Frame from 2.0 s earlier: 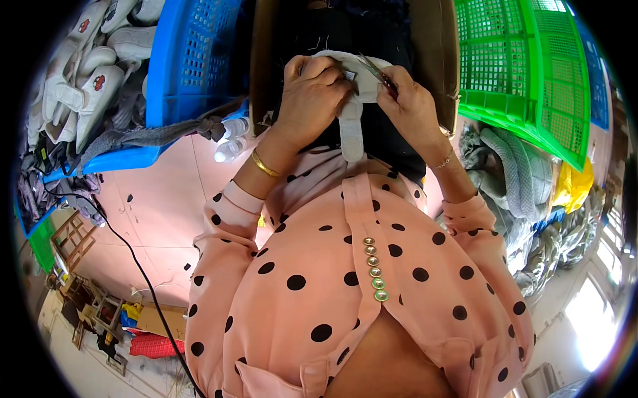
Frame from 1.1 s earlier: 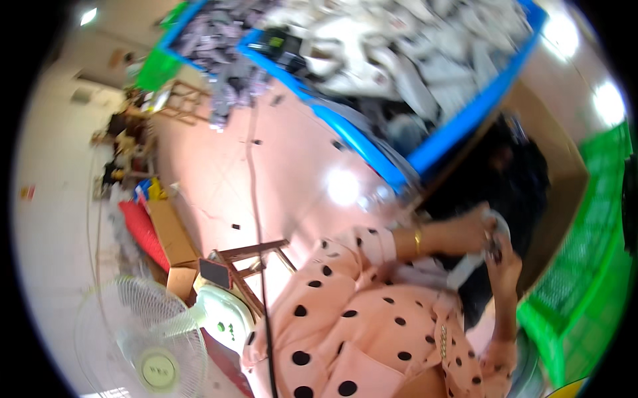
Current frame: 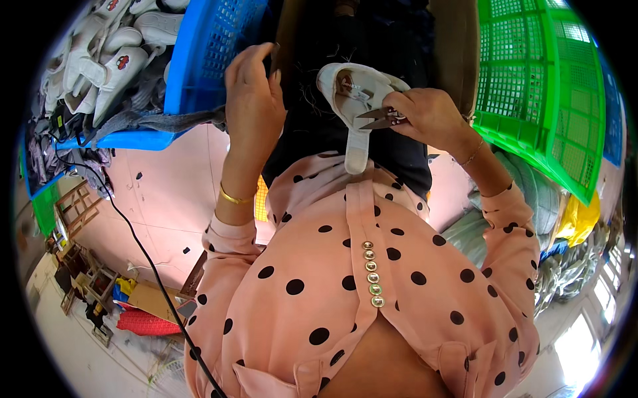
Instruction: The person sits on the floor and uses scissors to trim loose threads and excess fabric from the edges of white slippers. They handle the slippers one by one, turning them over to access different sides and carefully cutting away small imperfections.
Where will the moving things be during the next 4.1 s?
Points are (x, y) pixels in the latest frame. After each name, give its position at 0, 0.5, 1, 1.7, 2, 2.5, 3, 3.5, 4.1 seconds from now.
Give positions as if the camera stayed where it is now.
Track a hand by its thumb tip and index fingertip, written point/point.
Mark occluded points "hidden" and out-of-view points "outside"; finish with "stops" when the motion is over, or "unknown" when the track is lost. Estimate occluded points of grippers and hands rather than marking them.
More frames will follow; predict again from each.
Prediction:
white strap slipper with cartoon print: (363, 94) (363, 102) (451, 102) (500, 61) (496, 40) (495, 26) (487, 32) outside outside
metal thread snips: (385, 117) (431, 95) (508, 131) (542, 114) (546, 102) (528, 83) hidden hidden (500, 73)
left hand: (284, 70)/(280, 49) (333, 91)/(320, 59) (378, 158)/(396, 128) (403, 14)/outside (377, 45)/(374, 24) (504, 14)/outside unknown
right hand: (391, 124)/(392, 106) (418, 106)/(429, 75) (486, 130)/(486, 138) (532, 108)/(516, 122) (537, 92)/(520, 112) (513, 86)/(505, 93) (514, 111)/(506, 139) (494, 74)/(494, 88) (499, 46)/(487, 59)

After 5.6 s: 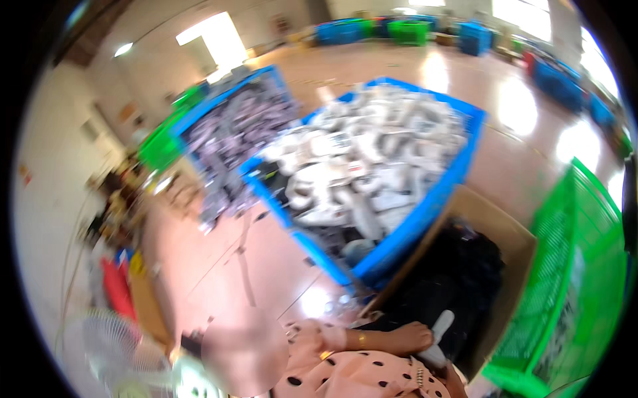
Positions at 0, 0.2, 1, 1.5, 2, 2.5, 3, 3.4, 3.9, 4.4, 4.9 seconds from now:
white strap slipper with cartoon print: (434, 350) (443, 352) (436, 349) (433, 349) (433, 352) (427, 349) (459, 323) (458, 310) (470, 311) (477, 309) (542, 310)
metal thread snips: hidden hidden (446, 351) (440, 344) (440, 348) (447, 366) (476, 354) (490, 324) (499, 333) (503, 339) (506, 339)
left hand: (423, 349)/(425, 345) (439, 344)/(437, 341) (435, 340)/(432, 337) (431, 340)/(429, 337) (431, 340)/(429, 336) (432, 301)/(433, 300) (440, 330)/(446, 323) (441, 329)/(442, 329) (456, 302)/(462, 296) (450, 308)/(462, 268) (417, 263)/(432, 253)
right hand: (445, 350)/(437, 358) (463, 354)/(459, 355) (442, 355)/(457, 357) (436, 349)/(451, 351) (437, 352)/(451, 354) (433, 366)/(446, 357) (471, 353)/(481, 334) (477, 329)/(474, 325) (485, 331)/(496, 316) (490, 334)/(506, 319) (540, 338)/(536, 338)

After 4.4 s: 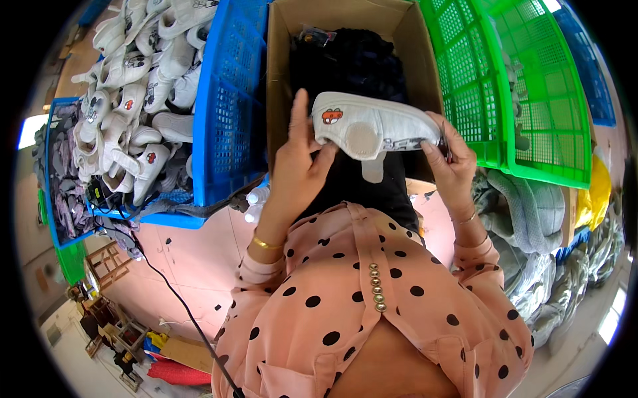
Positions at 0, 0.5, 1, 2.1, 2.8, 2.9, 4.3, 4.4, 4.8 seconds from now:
white strap slipper with cartoon print: (374, 124) (475, 78) hidden hidden hidden hidden hidden hidden hidden
white strap slipper with cartoon print: (95, 112) (95, 112) (92, 123) (343, 137) (356, 149) (355, 150) (345, 221) stops
metal thread snips: (445, 141) (449, 134) (452, 128) (402, 106) (428, 131) (427, 132) (367, 205) stops
left hand: (337, 147)/(305, 91) (239, 137)/(244, 110) (127, 142)/(98, 145) (353, 198)/(366, 183) (332, 198)/(329, 181) (331, 189)/(328, 171) (335, 208)/(342, 205) stops
right hand: (420, 143)/(429, 113) (497, 116)/(492, 118) (441, 128)/(435, 131) (387, 125)/(382, 133) (401, 151)/(396, 130) (400, 152)/(394, 130) (367, 217)/(385, 202) stops

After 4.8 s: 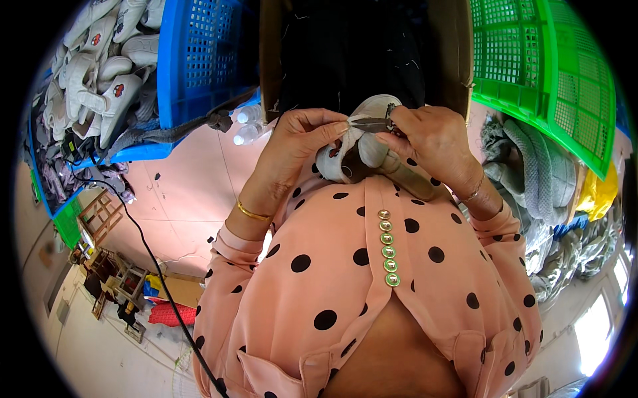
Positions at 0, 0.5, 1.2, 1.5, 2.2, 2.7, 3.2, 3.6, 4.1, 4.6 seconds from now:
metal thread snips: (378, 124) (379, 124) (374, 108) (358, 120) (376, 121) (376, 120) (373, 121) (371, 125) (369, 118) (366, 117)
right hand: (380, 138)/(404, 127) (380, 132)/(397, 120) (366, 122)/(367, 110) (363, 128)/(362, 113) (371, 135)/(395, 118) (370, 133)/(396, 120) (363, 133)/(385, 120) (378, 129)/(376, 137) (372, 133)/(393, 115) (369, 129)/(393, 115)

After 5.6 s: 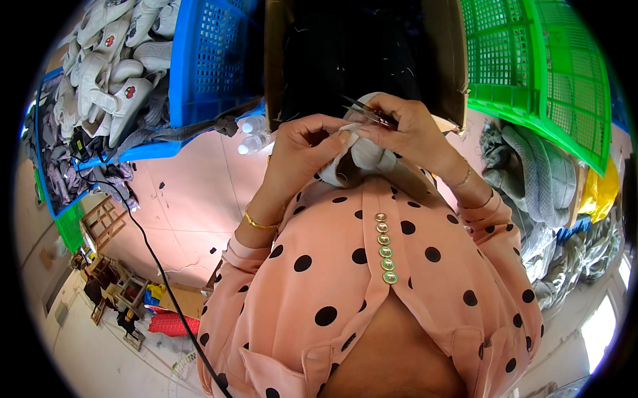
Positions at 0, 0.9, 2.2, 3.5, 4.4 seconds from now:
white strap slipper with cartoon print: (359, 150) (356, 149) (357, 147) (357, 109) (337, 90)
metal thread snips: (370, 112) (364, 111) (362, 120) (375, 108) (418, 81)
left hand: (346, 133)/(351, 127) (338, 132)/(346, 124) (333, 128)/(340, 122) (348, 142)/(358, 126) (325, 114)/(331, 103)
right hand: (363, 131)/(363, 113) (359, 127)/(362, 122) (364, 132)/(386, 118) (366, 118)/(368, 129) (396, 85)/(396, 93)

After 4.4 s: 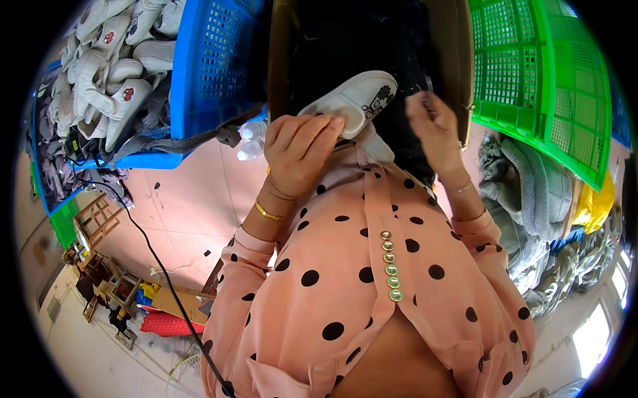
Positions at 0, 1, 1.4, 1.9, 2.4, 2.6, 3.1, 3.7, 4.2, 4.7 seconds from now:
white strap slipper with cartoon print: (349, 107) (352, 82) (373, 125) (378, 132) (376, 122) (375, 122) (373, 124) (392, 139) (387, 135) (384, 133)
metal thread snips: (429, 101) (411, 117) (403, 103) (400, 106) (395, 110) (390, 107) (389, 100) (427, 121) (416, 121) (413, 118)
left hand: (334, 131)/(342, 122) (328, 92)/(318, 54) (349, 129)/(358, 97) (378, 117)/(379, 111) (378, 93)/(376, 95) (375, 92)/(375, 95) (359, 76)/(366, 76) (381, 127)/(390, 115) (382, 110)/(381, 118) (380, 116)/(380, 106)
right hand: (406, 104)/(406, 112) (397, 121)/(393, 94) (381, 119)/(382, 96) (391, 120)/(388, 103) (394, 120)/(415, 121) (388, 118)/(412, 122) (381, 111)/(394, 96) (413, 132)/(406, 115) (401, 131)/(402, 111) (397, 128)/(400, 108)

